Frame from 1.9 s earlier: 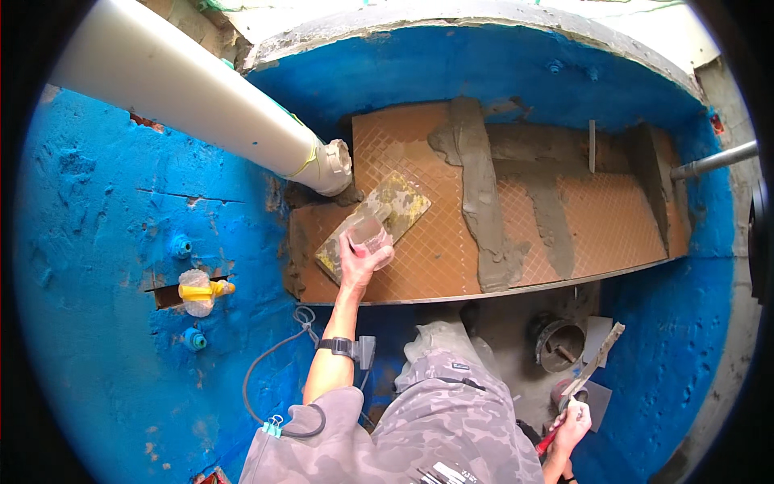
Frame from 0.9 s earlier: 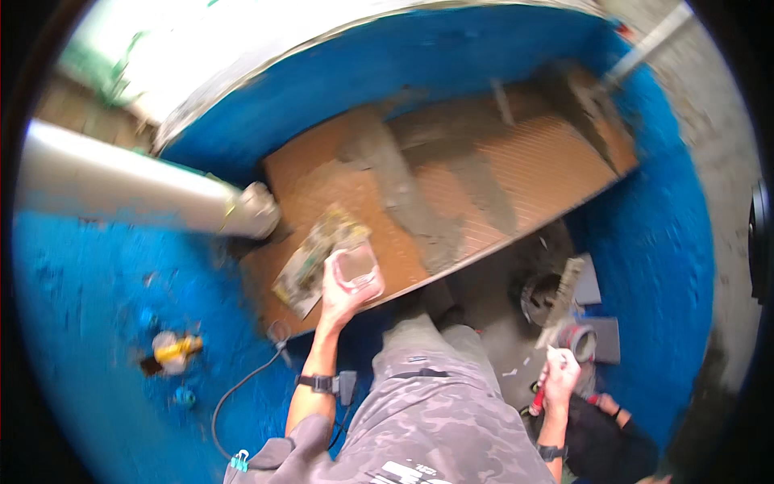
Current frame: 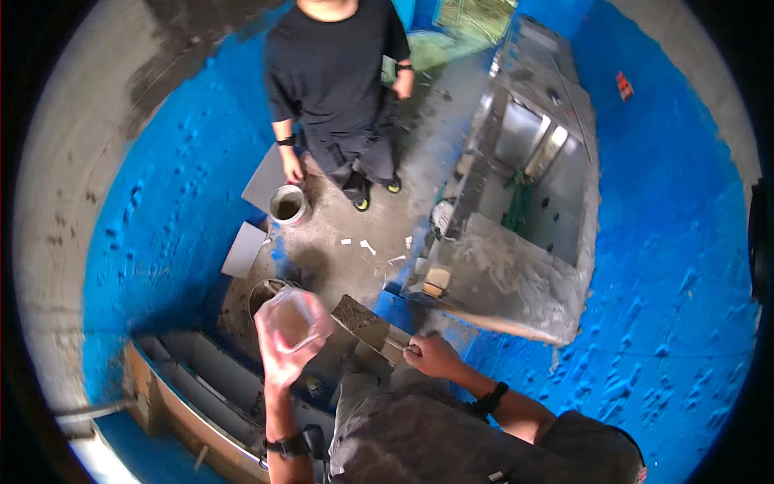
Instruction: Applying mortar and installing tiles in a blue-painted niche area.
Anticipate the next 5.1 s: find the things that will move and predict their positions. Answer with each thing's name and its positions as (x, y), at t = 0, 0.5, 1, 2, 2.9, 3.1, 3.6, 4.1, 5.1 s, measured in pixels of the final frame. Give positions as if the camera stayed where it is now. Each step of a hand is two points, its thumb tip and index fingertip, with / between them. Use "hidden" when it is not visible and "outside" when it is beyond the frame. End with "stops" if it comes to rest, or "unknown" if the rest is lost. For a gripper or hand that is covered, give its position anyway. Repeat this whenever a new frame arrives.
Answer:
clear plastic cup: (294, 319) (513, 265) (490, 289) hidden hidden hidden hidden hidden hidden
red-handled trowel: (385, 338) (415, 322) (409, 330) (256, 296) (273, 291) (278, 292) (276, 298) (301, 310) (246, 306)
left hand: (325, 341)/(286, 301) (517, 278)/(509, 254) (389, 278)/(368, 259) (354, 439)/(364, 440) (317, 438)/(326, 441) (316, 440)/(324, 444) (357, 459)/(364, 460) (410, 468)/(421, 463) (358, 457)/(361, 451)
right hand: (402, 355)/(413, 353) (450, 370)/(458, 369) (429, 340)/(436, 337) (264, 294)/(269, 293) (281, 292)/(286, 290) (286, 292)/(291, 290) (282, 301)/(286, 296) (302, 316)/(308, 316) (257, 307)/(258, 304)

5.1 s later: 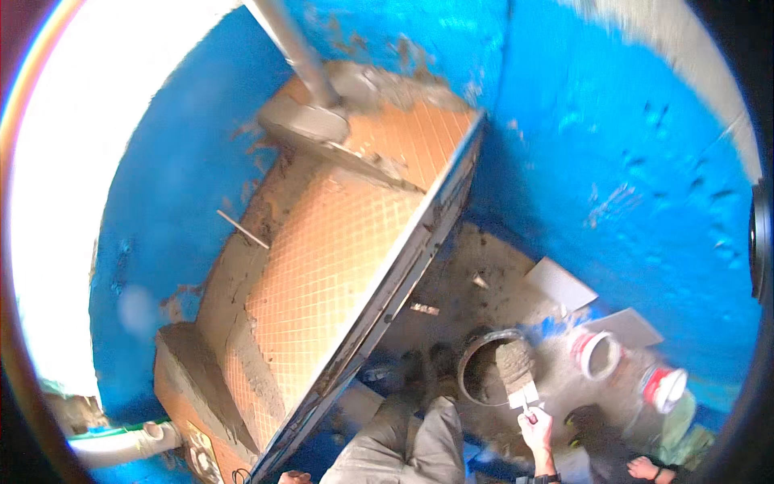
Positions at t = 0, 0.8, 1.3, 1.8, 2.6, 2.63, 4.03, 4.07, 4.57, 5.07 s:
red-handled trowel: (521, 387) (390, 123) (390, 128) (416, 149) (455, 141) (452, 134) (280, 116) (284, 118) (305, 107) (310, 129)
left hand: (301, 477)/(309, 480) (361, 473)/(363, 474) (395, 478)/(400, 479) (400, 473)/(404, 473) (411, 468)/(415, 468) (414, 467)/(418, 467) (466, 455)/(472, 454) (465, 454)/(471, 453) (466, 446)/(471, 444) (452, 462)/(458, 461)
right hand: (520, 414)/(523, 417) (403, 163)/(410, 158) (415, 122)/(434, 133) (437, 141)/(455, 146) (476, 131)/(493, 131) (482, 123)/(500, 122) (259, 99)/(270, 91) (264, 101)/(274, 92) (287, 83)/(298, 71) (302, 112)/(312, 104)

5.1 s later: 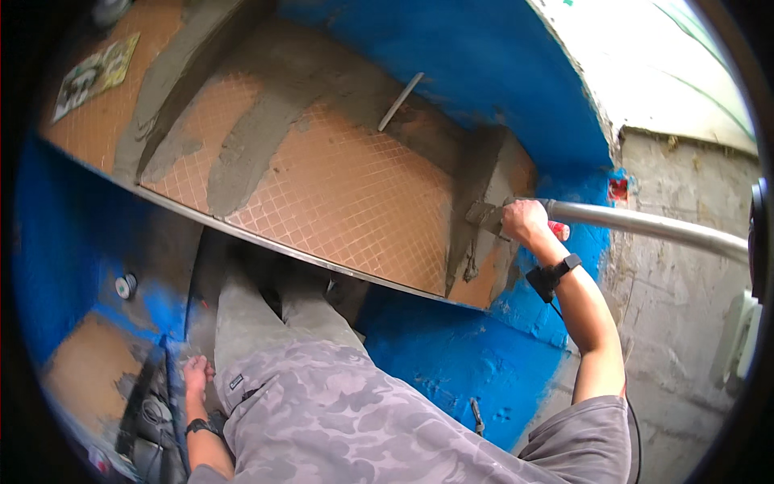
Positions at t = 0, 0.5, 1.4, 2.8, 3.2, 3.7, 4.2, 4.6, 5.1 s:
red-handled trowel: (495, 219) (451, 368) (283, 342) (326, 391) (465, 363) (503, 317) (478, 315) (473, 331) (479, 335)
left hand: (203, 356)/(205, 360) (154, 284)/(153, 283) (79, 209)/(78, 207) (107, 233)/(104, 236) (136, 241)/(135, 241) (179, 313)/(177, 315) (212, 322)/(211, 324) (227, 316)/(226, 318) (262, 299)/(257, 307)
right hand: (510, 219)/(512, 223) (456, 391)/(463, 395) (274, 339)/(271, 338) (309, 412)/(305, 414) (431, 377)/(432, 379) (477, 339)/(484, 342) (491, 330)/(489, 338) (486, 345)/(488, 353) (490, 353)/(491, 362)

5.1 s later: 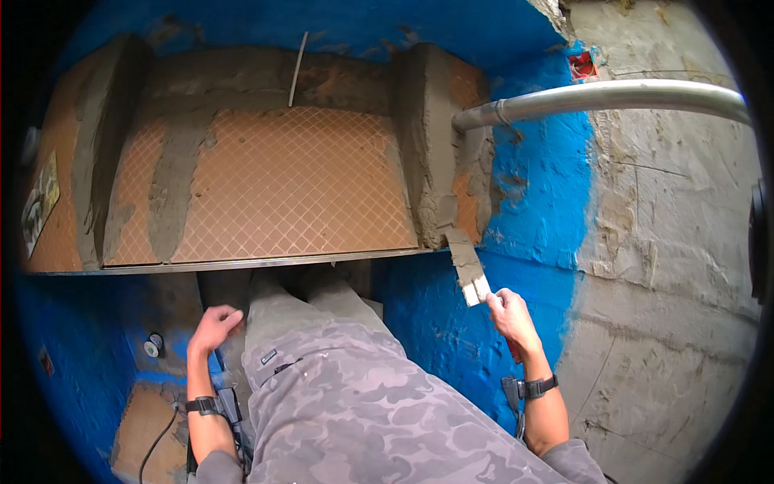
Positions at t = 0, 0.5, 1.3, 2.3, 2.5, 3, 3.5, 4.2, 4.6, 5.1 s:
red-handled trowel: (470, 278) (458, 282) (461, 289) (455, 282) (460, 299) (417, 298) (436, 313) (380, 281) (434, 315) (482, 242)
left hand: (241, 313)/(241, 322) (386, 263)/(381, 246) (383, 261)/(380, 258) (383, 263)/(381, 260) (383, 263)/(381, 259) (377, 263)/(376, 260) (369, 260)/(371, 258) (373, 251)/(375, 250) (376, 256)/(374, 255) (389, 262)/(385, 260)
right hand: (489, 296)/(494, 304) (474, 305)/(480, 307) (476, 311)/(480, 315) (468, 305)/(475, 307) (473, 322)/(478, 325) (438, 322)/(437, 322) (440, 330)/(434, 334) (377, 301)/(368, 304) (429, 335)/(425, 340) (504, 263)/(513, 259)

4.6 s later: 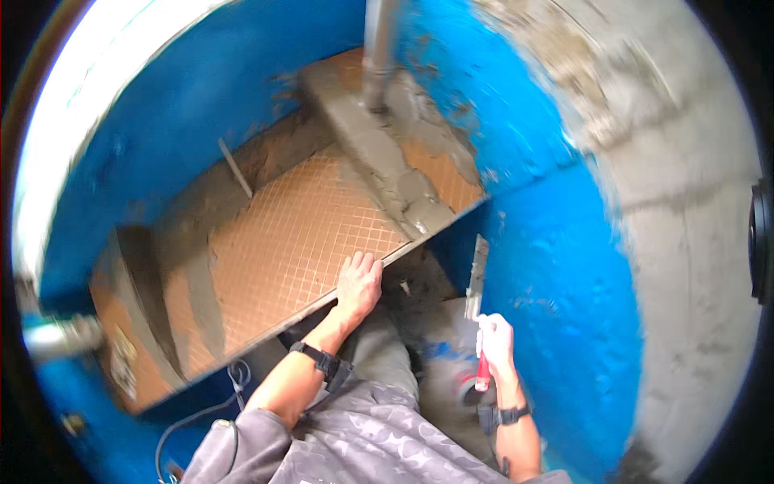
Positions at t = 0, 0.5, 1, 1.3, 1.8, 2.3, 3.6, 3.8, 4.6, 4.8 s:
red-handled trowel: (475, 294) (439, 201) (416, 196) (399, 198) (377, 195) (361, 150) (466, 187) (480, 192) (437, 192) (439, 178)
left hand: (377, 271)/(374, 271) (391, 270)/(387, 270) (394, 264)/(390, 267) (395, 264)/(391, 268) (396, 266)/(393, 267) (395, 266)/(392, 268) (412, 262)/(407, 261) (396, 261)/(391, 264) (379, 279)/(377, 276) (378, 278)/(376, 275)
right hand: (479, 317)/(477, 324) (473, 208)/(479, 198) (429, 191)/(432, 183) (409, 189)/(416, 183) (387, 182)/(397, 179) (368, 133)/(379, 127) unknown

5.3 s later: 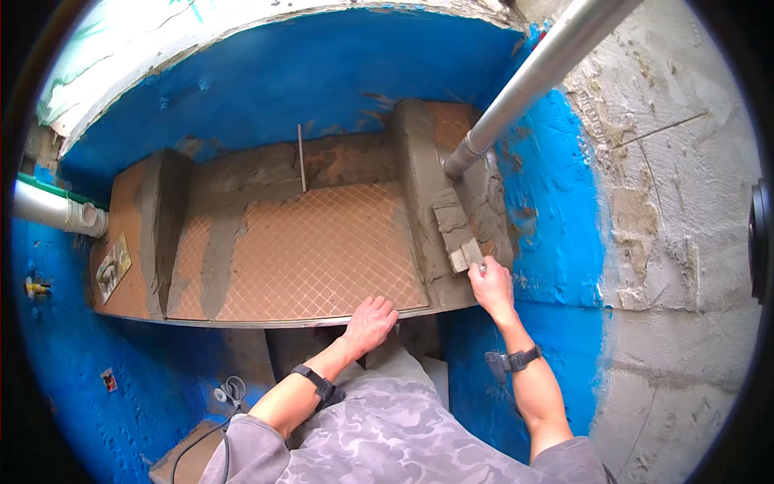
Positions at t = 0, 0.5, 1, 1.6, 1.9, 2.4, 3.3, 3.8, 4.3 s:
red-handled trowel: (461, 246) (466, 309) (473, 313) (461, 279) (436, 224) (422, 191) (421, 163) (475, 204) (482, 286)
left hand: (388, 324)/(388, 320) (392, 322)/(391, 319) (396, 321)/(393, 318) (405, 320)/(400, 320) (408, 320)/(403, 319) (409, 320)/(405, 319) (409, 325)/(407, 322) (404, 321)/(401, 318) (389, 314)/(377, 307)
right hand: (474, 264)/(482, 269) (482, 330)/(490, 333) (489, 334)/(498, 335) (469, 288)/(478, 289) (447, 222)/(460, 224) (434, 179)/(447, 179) (437, 157)/(450, 160) (508, 223)/(516, 222) (494, 288)/(486, 301)

